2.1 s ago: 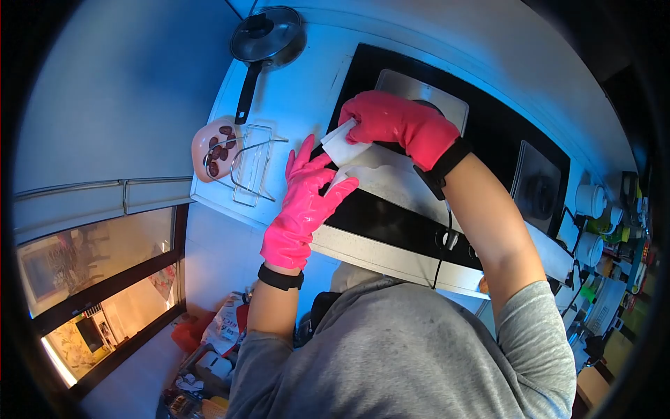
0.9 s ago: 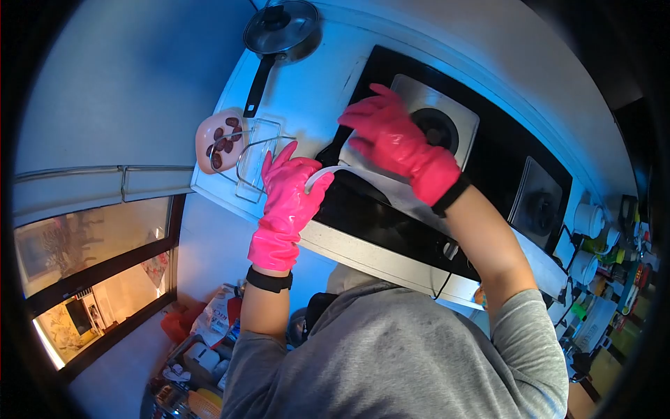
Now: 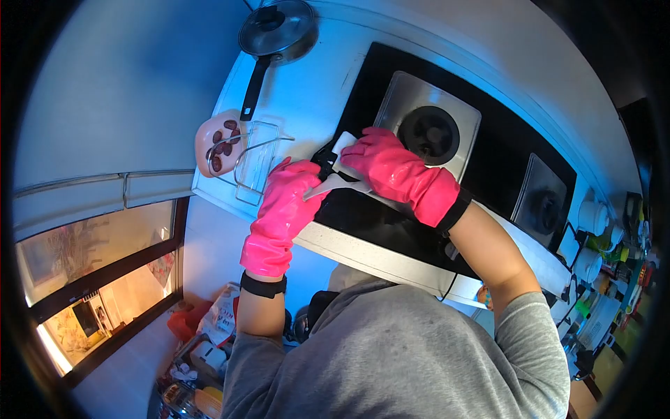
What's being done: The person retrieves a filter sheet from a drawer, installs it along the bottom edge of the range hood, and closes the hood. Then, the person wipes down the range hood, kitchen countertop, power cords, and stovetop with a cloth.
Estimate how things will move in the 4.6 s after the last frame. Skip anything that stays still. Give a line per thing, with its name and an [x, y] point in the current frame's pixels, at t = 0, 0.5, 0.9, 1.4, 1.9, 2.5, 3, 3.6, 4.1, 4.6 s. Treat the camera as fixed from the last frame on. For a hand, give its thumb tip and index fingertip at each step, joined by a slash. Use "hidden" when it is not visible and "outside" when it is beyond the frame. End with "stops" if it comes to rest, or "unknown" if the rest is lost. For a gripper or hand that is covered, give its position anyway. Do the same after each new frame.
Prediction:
long white filter sheet: [484, 215] [496, 226] [476, 217] [474, 220] [475, 220] [471, 218] [474, 219] [468, 217] [469, 214] [486, 225]
left hand: [322, 190]/[318, 183] [325, 177]/[319, 165] [317, 172]/[304, 172] [314, 159]/[304, 162] [356, 189]/[344, 172] [311, 169]/[305, 152] [323, 170]/[318, 154] [361, 195]/[349, 174] [378, 204]/[367, 170] [377, 199]/[369, 165]
right hand: [365, 165]/[343, 150] [352, 176]/[337, 145] [353, 169]/[348, 149] [360, 188]/[348, 177] [364, 180]/[357, 155] [360, 183]/[342, 178] [384, 173]/[368, 150] [402, 201]/[390, 187] [363, 162]/[346, 132] [389, 182]/[382, 149]

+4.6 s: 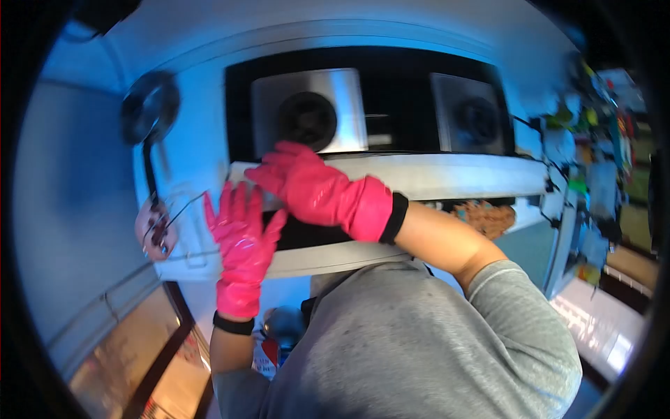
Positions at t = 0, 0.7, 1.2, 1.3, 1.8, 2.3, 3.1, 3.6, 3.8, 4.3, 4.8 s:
long white filter sheet: [403, 176] [430, 179] [440, 177] [433, 177] [415, 174] [403, 177] [414, 174] [444, 177] [454, 178] [464, 177] [428, 175]
long black oil tray: [410, 199] [410, 199] [410, 199] [410, 199] [410, 199] [410, 199] [410, 199] [410, 199] [410, 199] [435, 192] [413, 189]
left hand: [281, 212]/[257, 187] [305, 195]/[283, 175] [380, 218]/[368, 194] [374, 216]/[361, 195] [372, 221]/[356, 201] [374, 224]/[364, 199] [435, 223]/[426, 194] [441, 221]/[436, 192] [440, 214]/[433, 187] [289, 165]/[258, 167] [244, 182]/[228, 179]
right hand: [281, 192]/[255, 169] [469, 178]/[473, 160] [385, 180]/[380, 155] [372, 185]/[363, 161] [348, 175]/[337, 155] [324, 179]/[307, 158] [441, 167]/[431, 148] [471, 172]/[463, 153] [493, 168]/[489, 152] [539, 193]/[540, 186] [547, 200]/[543, 196]

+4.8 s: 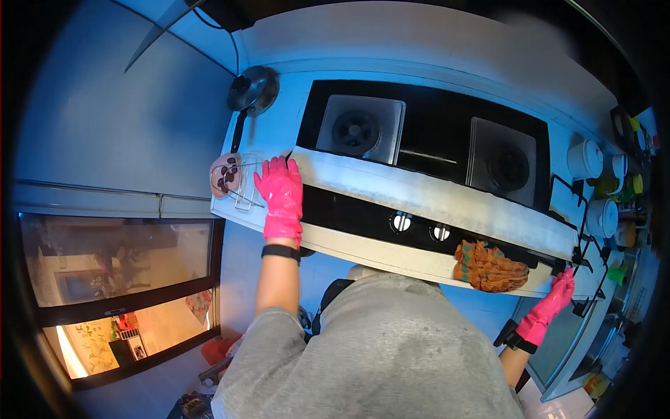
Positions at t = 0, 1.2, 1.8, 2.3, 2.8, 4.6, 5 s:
long white filter sheet: [434, 195] [474, 191] [528, 58] hidden hidden hidden hidden
long black oil tray: [431, 215] [452, 203] [496, 73] [480, 48] [451, 30] hidden hidden
left hand: [297, 157]/[289, 153] [317, 166]/[321, 166] [311, 39]/[313, 34] [300, 23]/[297, 14] [308, 7]/[298, 20] [332, 24]/[328, 16] [359, 8]/[372, 21]
right hand: [567, 267]/[565, 264] [577, 236]/[570, 229] [620, 123]/[610, 121] [611, 99]/[602, 92] [589, 103]/[598, 96] [606, 92]/[598, 81] [592, 78]/[580, 75]

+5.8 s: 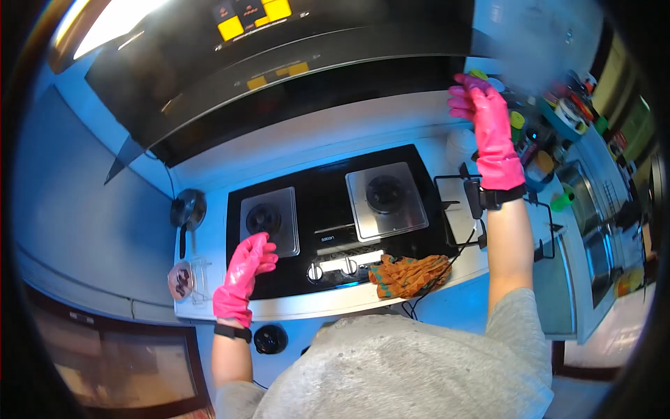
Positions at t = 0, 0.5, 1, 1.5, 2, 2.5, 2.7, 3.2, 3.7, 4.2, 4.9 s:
orange and teal patterned cloth: [408, 275] [408, 275] [408, 275] [408, 275] [408, 275] [408, 274] [407, 277] [185, 198] [310, 45] [351, 85] [235, 98]
left hand: [261, 240]/[266, 235] [214, 333]/[219, 330] [218, 350]/[221, 337] [309, 337]/[312, 325] [397, 318]/[385, 309] [438, 282]/[424, 264] [421, 282]/[410, 267] [154, 194]/[135, 185] [374, 37]/[367, 27] [293, 99]/[292, 91] [275, 74]/[274, 61]

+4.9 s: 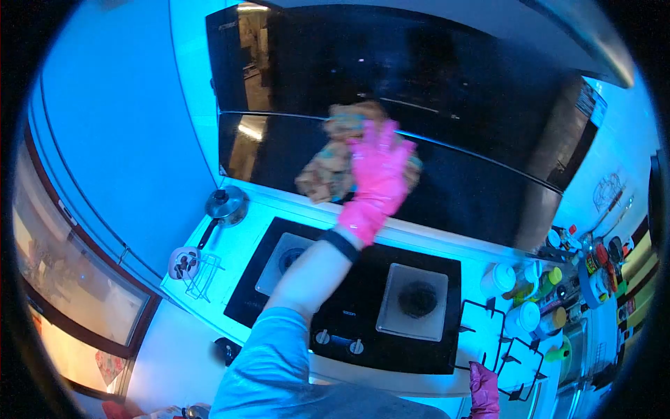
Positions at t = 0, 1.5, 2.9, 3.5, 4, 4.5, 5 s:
orange and teal patterned cloth: [351, 155] [359, 72] hidden [565, 95] [533, 146] [582, 119] [538, 164]
left hand: [402, 159]/[406, 146] [411, 52]/[404, 25] unknown
right hand: [473, 365]/[472, 362] [478, 356]/[479, 351] [504, 364]/[499, 360] unknown

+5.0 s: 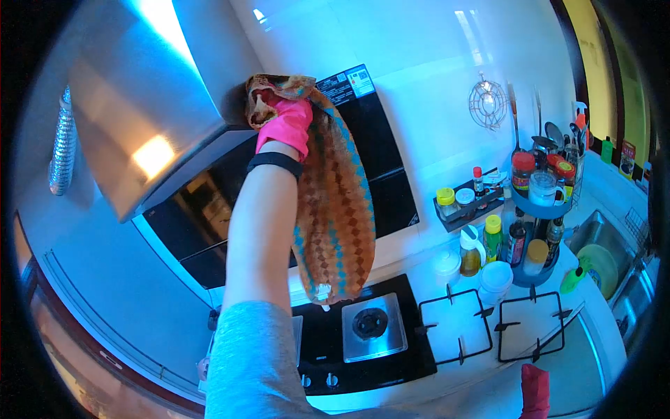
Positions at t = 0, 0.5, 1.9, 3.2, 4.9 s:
orange and teal patterned cloth: [327, 183] [356, 189] [318, 174] [201, 260] [361, 215]
left hand: [314, 77]/[288, 54] [354, 135]/[339, 109] [310, 155]/[290, 124] [167, 227]/[162, 219] [255, 345]/[233, 324]
right hand: [522, 373]/[524, 371] [504, 371]/[508, 369] [477, 375]/[484, 372] [389, 353]/[398, 353] [354, 168]/[366, 156]

